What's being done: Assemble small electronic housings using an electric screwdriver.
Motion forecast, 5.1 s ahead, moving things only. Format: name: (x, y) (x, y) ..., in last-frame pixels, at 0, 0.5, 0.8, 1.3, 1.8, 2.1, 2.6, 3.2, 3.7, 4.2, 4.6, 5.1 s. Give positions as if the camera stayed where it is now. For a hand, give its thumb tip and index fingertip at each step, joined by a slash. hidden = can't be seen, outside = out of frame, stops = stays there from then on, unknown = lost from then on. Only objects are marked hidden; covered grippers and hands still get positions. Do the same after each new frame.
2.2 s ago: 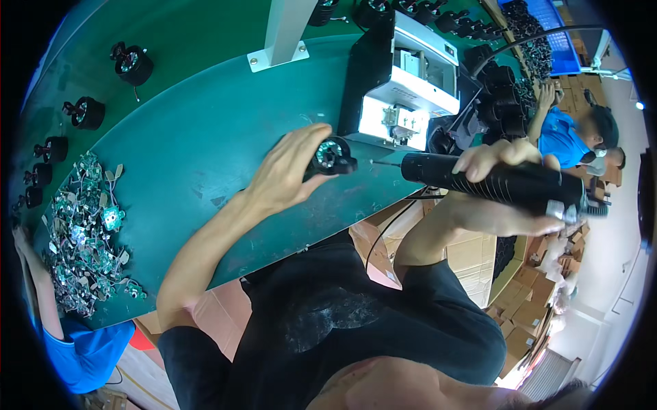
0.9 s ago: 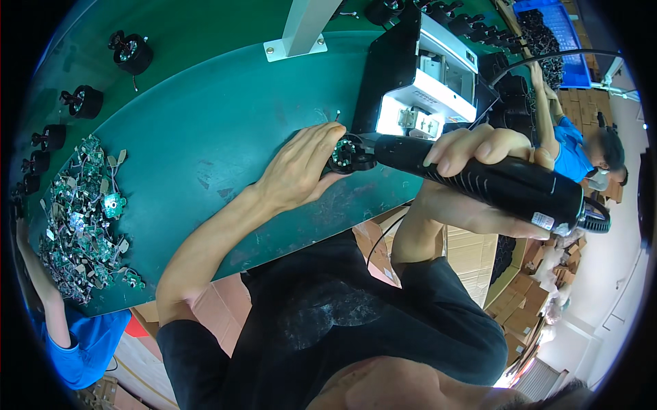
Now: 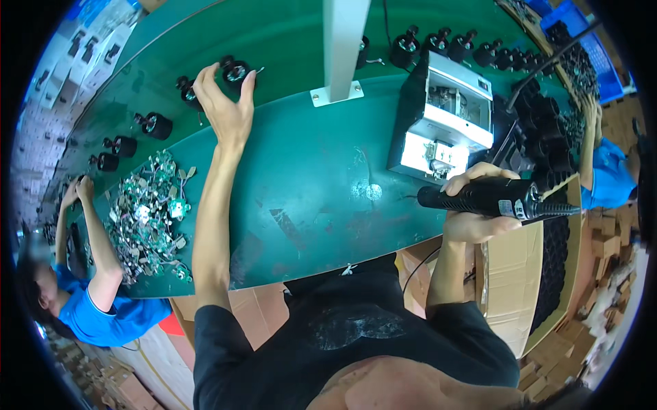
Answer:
black electric screwdriver: (485, 197) (488, 202) (488, 207) (529, 204) (498, 219) (480, 210) (529, 222) (509, 215) (506, 215) (491, 210) (520, 235) (489, 200)
black round housing: (235, 74) (217, 89) stops
black round housing: (360, 51) (350, 51) (282, 52) (375, 178) (381, 178) (381, 179) (379, 179) (390, 195) (391, 195) (392, 193) (310, 115) (247, 82)
left hand: (259, 74)/(231, 61) (343, 64)/(347, 48) (282, 57)/(273, 50) (373, 199)/(368, 191) (381, 197)/(376, 185) (382, 198)/(378, 185) (379, 200)/(378, 168) (379, 209)/(390, 172) (380, 210)/(389, 172) (381, 207)/(389, 173) (328, 134)/(308, 95) (321, 63)/(318, 45)
right hand: (521, 229)/(501, 159) (506, 248)/(493, 171) (507, 252)/(499, 177) (560, 280)/(578, 175) (554, 286)/(561, 185) (540, 273)/(540, 163) (569, 292)/(592, 194) (569, 278)/(579, 179) (563, 281)/(573, 171) (550, 273)/(532, 152) (567, 297)/(585, 220) (520, 238)/(504, 169)

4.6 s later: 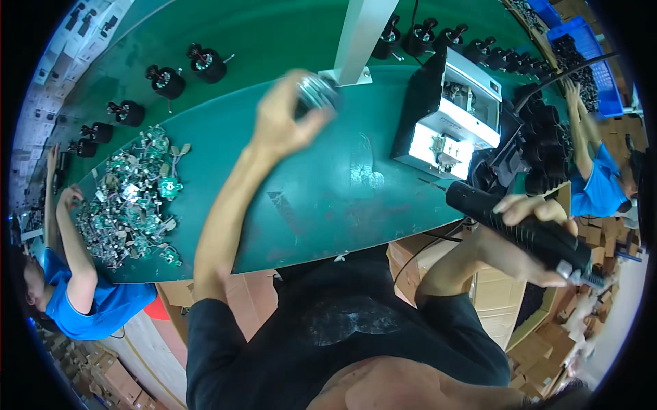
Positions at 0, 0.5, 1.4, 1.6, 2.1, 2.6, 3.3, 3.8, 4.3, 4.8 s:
black electric screwdriver: (518, 228) (489, 193) (503, 195) (534, 220) (503, 207) (485, 170) (525, 190) (506, 196) (489, 191) (507, 212)
black round housing: (316, 95) (217, 71) stops
black round housing: hidden hidden (294, 98) (354, 156) (371, 157) (371, 158) (370, 161) (383, 179) (384, 179) (297, 79)
left hand: (328, 117)/(311, 76) (325, 45)/(324, 27) (293, 121)/(290, 106) (350, 178)/(349, 168) (369, 178)/(365, 168) (370, 178)/(366, 169) (369, 180)/(369, 147) (369, 192)/(382, 156) (369, 192)/(382, 158) (311, 102)/(296, 71)
right hand: (561, 288)/(580, 219) (516, 231)/(503, 164) (530, 250)/(518, 167) (560, 275)/(576, 183) (557, 261)/(568, 163) (547, 226)/(538, 119) (567, 251)/(574, 157) (562, 257)/(572, 159) (544, 254)/(548, 143) (549, 268)/(554, 184)

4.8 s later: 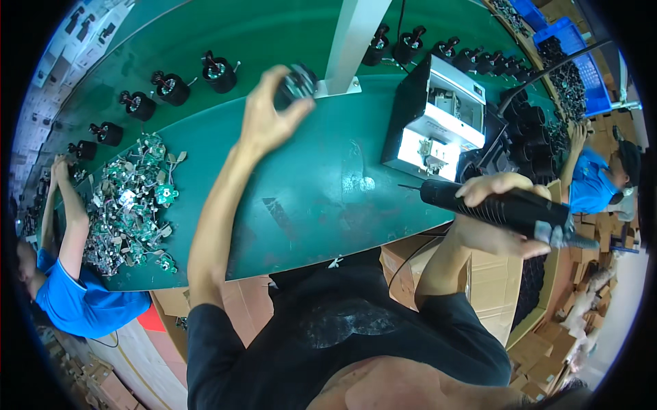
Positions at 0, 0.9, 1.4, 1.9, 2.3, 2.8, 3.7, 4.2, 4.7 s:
black electric screwdriver: (498, 208) (476, 196) (522, 224) (503, 203) (477, 178) (494, 211) (496, 194) (488, 190) (476, 184)
black round housing: (296, 86) (252, 57) stops
black round housing: (375, 49) (360, 47) (321, 136) (365, 160) (369, 160) (366, 162) (379, 184) (380, 183) (380, 179)
left hand: (309, 109)/(294, 78) (351, 49)/(356, 47) (315, 156)/(315, 141) (365, 178)/(360, 168) (367, 179)/(363, 167) (364, 180)/(362, 163) (364, 195)/(378, 160) (365, 194)/(377, 157) (365, 192)/(374, 154)
right hand: (543, 260)/(543, 178) (499, 238)/(489, 171) (549, 280)/(570, 200) (561, 239)/(557, 149) (538, 230)/(538, 134) (541, 279)/(555, 174) (553, 255)/(559, 156) (540, 254)/(549, 146) (527, 245)/(532, 138)

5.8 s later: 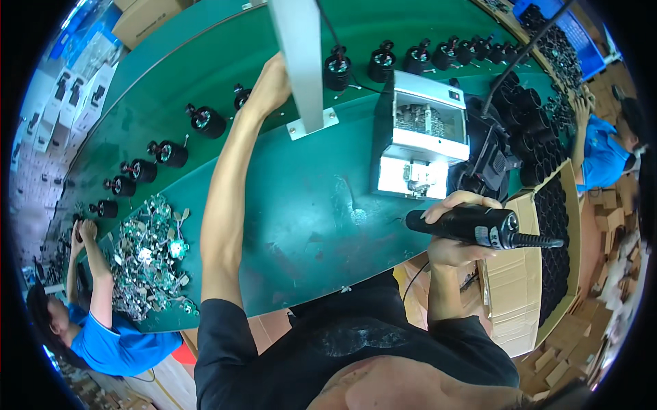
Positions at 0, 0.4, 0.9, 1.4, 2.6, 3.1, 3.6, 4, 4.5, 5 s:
black electric screwdriver: (467, 224) (460, 234) (495, 241) (495, 224) (503, 205) (475, 223) (454, 231) (475, 221) (468, 225) (467, 227)
black round housing: (337, 72) (326, 70) (300, 180) (357, 201) (360, 201) (368, 215) (370, 210) (264, 101) (253, 103) (253, 103)
black round housing: (381, 65) (381, 65) (381, 65) (381, 65) (381, 65) (381, 65) (381, 65) (381, 65) (381, 65) (345, 70)
left hand: (307, 79)/(307, 61) (325, 71)/(326, 65) (304, 203)/(295, 186) (361, 220)/(353, 210) (362, 221)/(357, 182) (362, 228)/(364, 192) (363, 227)/(364, 193) (281, 108)/(251, 92) (296, 51)/(298, 41) (346, 71)/(346, 64)
right hand: (494, 262)/(488, 194) (480, 278)/(479, 206) (530, 297)/(546, 209) (555, 268)/(552, 171) (549, 250)/(559, 164) (539, 283)/(547, 172) (510, 290)/(514, 189) (519, 260)/(514, 186) (498, 262)/(495, 194) (496, 268)/(494, 197)

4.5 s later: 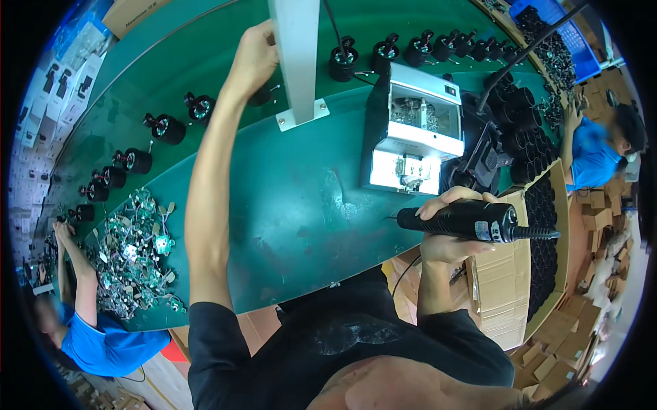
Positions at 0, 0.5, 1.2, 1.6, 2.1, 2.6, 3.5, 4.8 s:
black electric screwdriver: (462, 221) (461, 223) (503, 240) (488, 225) (444, 218) (482, 257) (460, 217) (461, 220)
black round housing: (343, 63) (337, 61) (320, 193) (342, 192) (344, 192) (341, 194) (355, 210) (246, 92)
left hand: (287, 40)/(289, 30) (336, 62)/(337, 55) (324, 214)/(323, 204) (345, 211)/(338, 202) (348, 211)/(342, 198) (345, 210)/(339, 187) (346, 222)/(349, 186) (261, 75)/(229, 63)
right hand: (492, 259)/(489, 191) (490, 264)/(489, 194) (536, 292)/(557, 199) (544, 269)/(544, 167) (510, 272)/(511, 158) (532, 323)/(553, 229) (529, 278)/(527, 164) (496, 249)/(486, 183)

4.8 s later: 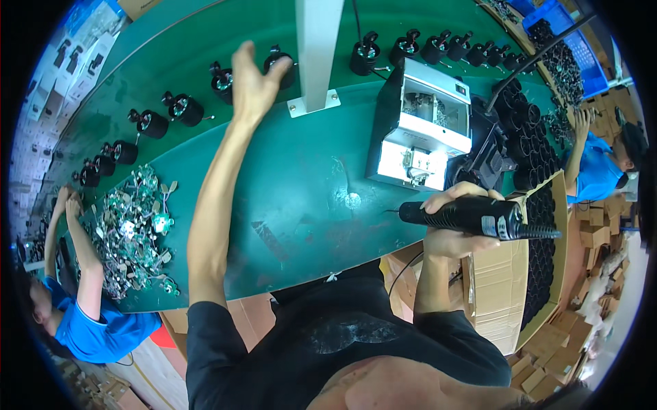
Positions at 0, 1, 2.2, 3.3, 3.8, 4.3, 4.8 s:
black electric screwdriver: (467, 216) (467, 219) (483, 235) (470, 246) (502, 214) (468, 192) (428, 143)
black round housing: hidden (344, 9) (356, 185) (357, 187) (363, 195) stops
left hand: (280, 61)/(250, 46) (361, 27)/(358, 21) (359, 203)/(349, 196) (360, 205)/(352, 194) (361, 209)/(361, 170) (362, 216)/(366, 176) (364, 215)/(365, 179)
right hand: (500, 247)/(493, 182) (489, 257)/(492, 195) (541, 276)/(557, 186) (537, 288)/(563, 192) (557, 256)/(561, 165) (538, 242)/(537, 134) (496, 185)/(442, 63)

